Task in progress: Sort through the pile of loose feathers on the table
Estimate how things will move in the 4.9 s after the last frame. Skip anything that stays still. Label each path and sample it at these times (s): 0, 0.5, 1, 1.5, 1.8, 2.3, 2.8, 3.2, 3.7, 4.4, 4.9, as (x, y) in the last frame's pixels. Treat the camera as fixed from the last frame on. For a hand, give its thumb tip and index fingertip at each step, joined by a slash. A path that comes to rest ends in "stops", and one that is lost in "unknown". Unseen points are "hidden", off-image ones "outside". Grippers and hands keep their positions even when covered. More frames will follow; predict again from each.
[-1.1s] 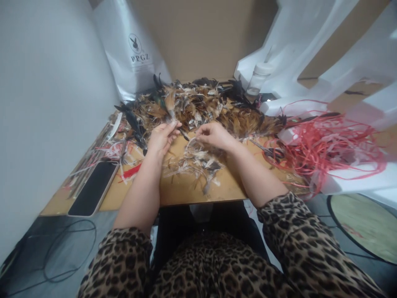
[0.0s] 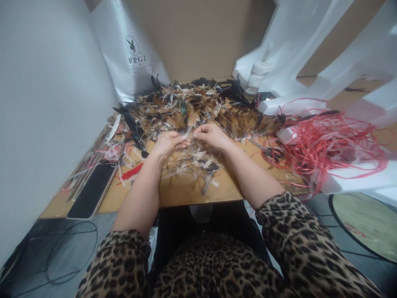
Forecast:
brown feather bundle with a green-black plume: (187, 118) (189, 120) (189, 121) (186, 128) (187, 125) (198, 118) (190, 125) (192, 133) (189, 117) (193, 119) (194, 114)
left hand: (187, 137)/(188, 138) (189, 137)/(186, 140) (191, 139)/(188, 142) (186, 145)/(189, 148) (188, 148)/(189, 151) (195, 137)/(194, 142) (186, 138)/(188, 141) (195, 146)/(195, 151) (194, 140)/(190, 145) (193, 139)/(193, 137) (190, 135)/(190, 137)
right hand: (194, 135)/(194, 138) (196, 136)/(196, 139) (192, 134)/(192, 137) (188, 143)/(190, 146) (188, 142)/(191, 143) (196, 134)/(197, 136) (189, 138)/(189, 140) (195, 139)/(195, 140) (193, 135)/(195, 135) (195, 129)/(199, 129) (196, 127)/(200, 128)

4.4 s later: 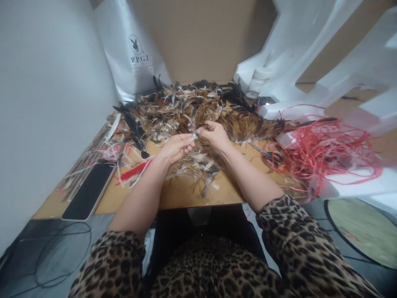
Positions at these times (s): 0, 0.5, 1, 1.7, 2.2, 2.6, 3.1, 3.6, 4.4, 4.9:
right hand: (197, 131)/(201, 132) (199, 129)/(202, 131) (195, 134)/(199, 135) (193, 135)/(197, 136) (193, 140)/(199, 143) (189, 139)/(196, 143) (195, 136)/(195, 135) (194, 140)/(194, 141) stops

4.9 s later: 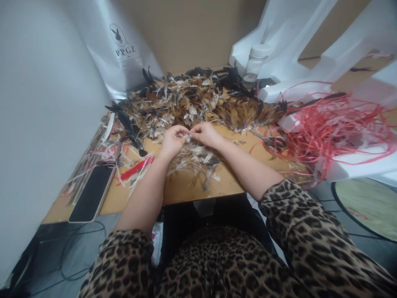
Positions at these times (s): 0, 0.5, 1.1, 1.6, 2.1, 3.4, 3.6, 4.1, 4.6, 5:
left hand: (188, 138)/(189, 133) (187, 136)/(187, 133) (187, 134)/(185, 133) (189, 135)/(185, 134) (187, 131)/(187, 130) (190, 133)/(186, 131) (189, 133)/(187, 132) (186, 128)/(182, 129) stops
right hand: (191, 135)/(189, 136) (192, 134)/(190, 135) (198, 130)/(196, 130) (197, 128)/(195, 128) (192, 130)/(190, 130) (190, 126)/(194, 129) (189, 125)/(194, 129) (189, 128)/(192, 131) stops

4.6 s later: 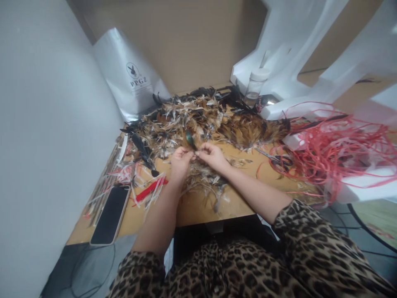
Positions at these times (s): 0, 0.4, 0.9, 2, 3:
brown feather bundle with a green-black plume: (193, 141) (192, 140) (192, 140) (202, 134) (269, 133)
left hand: (195, 152)/(191, 152) (196, 152)/(193, 153) (196, 151)/(191, 153) (198, 153)/(194, 148) (175, 146)/(173, 144)
right hand: (197, 154)/(199, 153) (198, 153)/(200, 154) (197, 153)/(200, 154) (204, 147)/(207, 149) (264, 144)/(268, 144)

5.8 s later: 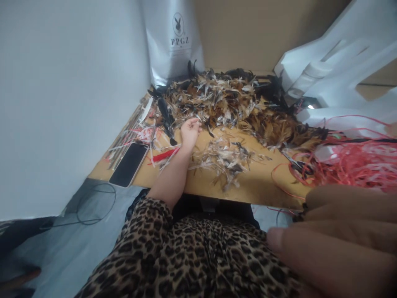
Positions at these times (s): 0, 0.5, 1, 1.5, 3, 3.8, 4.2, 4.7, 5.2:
small brown and black feather bundle: hidden hidden hidden hidden hidden (209, 123) (212, 120) (215, 131) (216, 134)
left hand: (198, 124)/(198, 120) (197, 122)/(197, 119) (196, 120)/(195, 117) (195, 119)/(194, 117) (201, 125)/(199, 119) (203, 126)/(201, 118) (202, 120)/(200, 119) (213, 127)/(212, 126) (215, 131)/(215, 131)

